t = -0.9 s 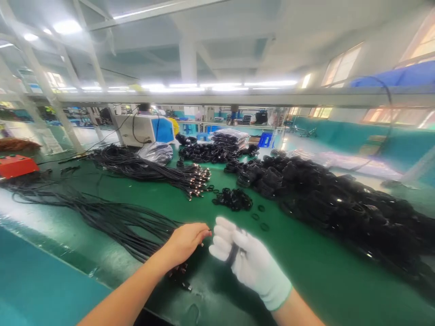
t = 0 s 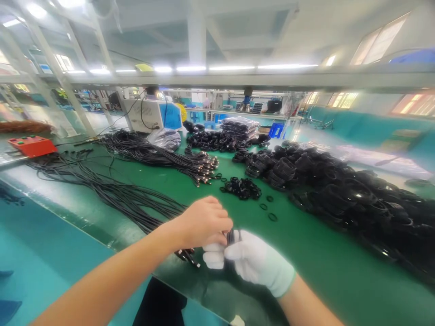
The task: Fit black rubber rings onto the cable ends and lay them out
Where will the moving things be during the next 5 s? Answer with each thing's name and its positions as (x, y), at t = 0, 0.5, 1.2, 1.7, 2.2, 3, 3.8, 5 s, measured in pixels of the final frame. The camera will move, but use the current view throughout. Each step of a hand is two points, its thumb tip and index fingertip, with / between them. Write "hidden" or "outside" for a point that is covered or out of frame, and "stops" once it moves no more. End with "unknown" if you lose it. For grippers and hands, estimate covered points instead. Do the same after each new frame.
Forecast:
black cable with metal plugs: (230, 248) (236, 264) (240, 252) (238, 254) (238, 265) (238, 269) (233, 253) (237, 248)
left hand: (229, 239)/(221, 233) (231, 245)/(224, 242) (228, 235)/(233, 235) (228, 254)/(233, 244) (232, 263)/(231, 255) (229, 253)/(246, 251) (224, 241)/(240, 243) (228, 234)/(233, 229)

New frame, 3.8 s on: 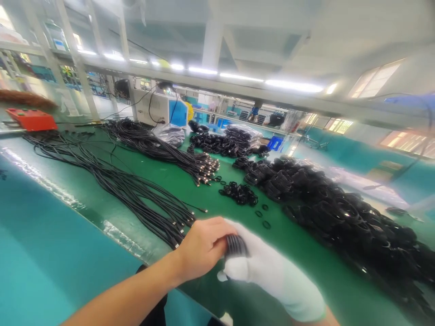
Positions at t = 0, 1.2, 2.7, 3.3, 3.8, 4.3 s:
black cable with metal plugs: (235, 250) (236, 247) (268, 228) (247, 240) (249, 239) (261, 233)
left hand: (226, 238)/(241, 241) (228, 233)/(233, 229) (237, 215)/(237, 218) (238, 225)/(237, 232) (238, 225)/(246, 228) (239, 216)/(242, 215)
right hand: (222, 270)/(215, 230) (229, 245)/(223, 248) (265, 225)/(252, 218) (241, 243)/(235, 239) (242, 243)/(236, 237) (258, 229)/(250, 225)

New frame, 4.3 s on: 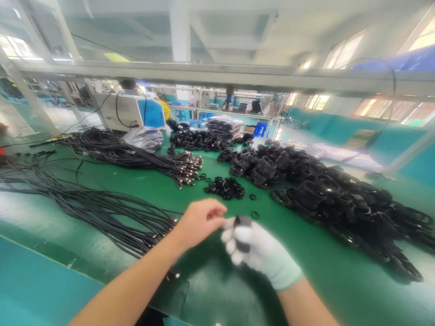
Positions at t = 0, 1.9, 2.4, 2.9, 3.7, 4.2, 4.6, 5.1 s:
black cable with metal plugs: (243, 234) (224, 246) (244, 236) (235, 238) (222, 232) (220, 236) (225, 239) (230, 232)
left hand: (219, 218)/(224, 216) (222, 273)/(223, 246) (219, 243)/(220, 249) (225, 225)/(235, 211) (211, 226)/(227, 216) (212, 222)/(224, 219) (215, 235)/(227, 217) (210, 216)/(214, 209)

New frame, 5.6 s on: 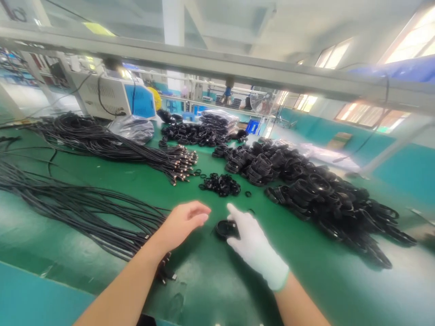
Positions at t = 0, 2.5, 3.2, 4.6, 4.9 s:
black cable with metal plugs: hidden (90, 213) (219, 278) (255, 246) (229, 261)
left hand: (208, 216)/(211, 213) (96, 197)/(100, 193) (212, 238)/(211, 244) (229, 268)/(223, 269) (221, 222)/(218, 226)

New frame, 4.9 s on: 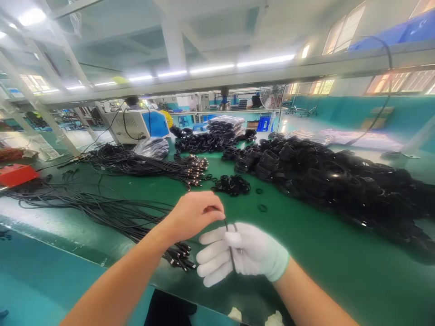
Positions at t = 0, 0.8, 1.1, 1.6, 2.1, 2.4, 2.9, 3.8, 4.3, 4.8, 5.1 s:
black cable with metal plugs: (230, 243) (230, 252) (233, 246) (229, 251) (236, 233) (228, 243) (219, 254) (220, 254) (225, 257) (220, 244) (221, 249)
left hand: (223, 213)/(221, 217) (221, 235)/(216, 235) (215, 220)/(219, 227) (223, 241)/(217, 241) (207, 238)/(209, 245) (221, 251)/(214, 255) (206, 231)/(210, 243) (218, 239)/(213, 235) (216, 235)/(218, 235) (217, 243)/(217, 235) (217, 245)/(219, 241)
right hand: (227, 238)/(203, 242) (227, 248)/(205, 249) (236, 236)/(215, 232) (225, 241)/(209, 238) (237, 219)/(224, 214) (221, 235)/(212, 226) (217, 246)/(203, 239) unknown

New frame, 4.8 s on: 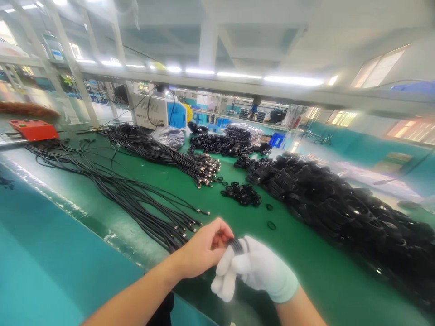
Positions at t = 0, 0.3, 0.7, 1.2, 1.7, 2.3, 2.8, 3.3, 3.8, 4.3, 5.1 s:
black cable with metal plugs: (237, 252) (239, 257) (241, 260) (244, 257) (240, 252) (237, 246) (235, 247) (238, 241) (230, 250) (232, 249) (266, 233)
small black rubber ring: (271, 225) (271, 225) (271, 225) (271, 225) (271, 225) (271, 225) (271, 225) (271, 225) (271, 225) (271, 225) (255, 213)
left hand: (232, 249)/(231, 241) (230, 251)/(233, 248) (230, 251)/(241, 248) (242, 253)/(253, 251) (229, 238)/(245, 241) (230, 229)/(236, 226) (224, 236)/(230, 228) (234, 263)/(228, 262) (221, 237)/(227, 239) (223, 235)/(226, 233) (259, 212)/(256, 215)
right hand: (237, 261)/(221, 274) (239, 273)/(232, 294) (240, 280)/(232, 298) (248, 263)/(227, 294) (235, 266)/(224, 230) (235, 249)/(222, 240) (225, 250)/(219, 251) (233, 235)/(232, 244) (222, 256)/(214, 248) (224, 251)/(219, 247) (261, 232)/(247, 221)

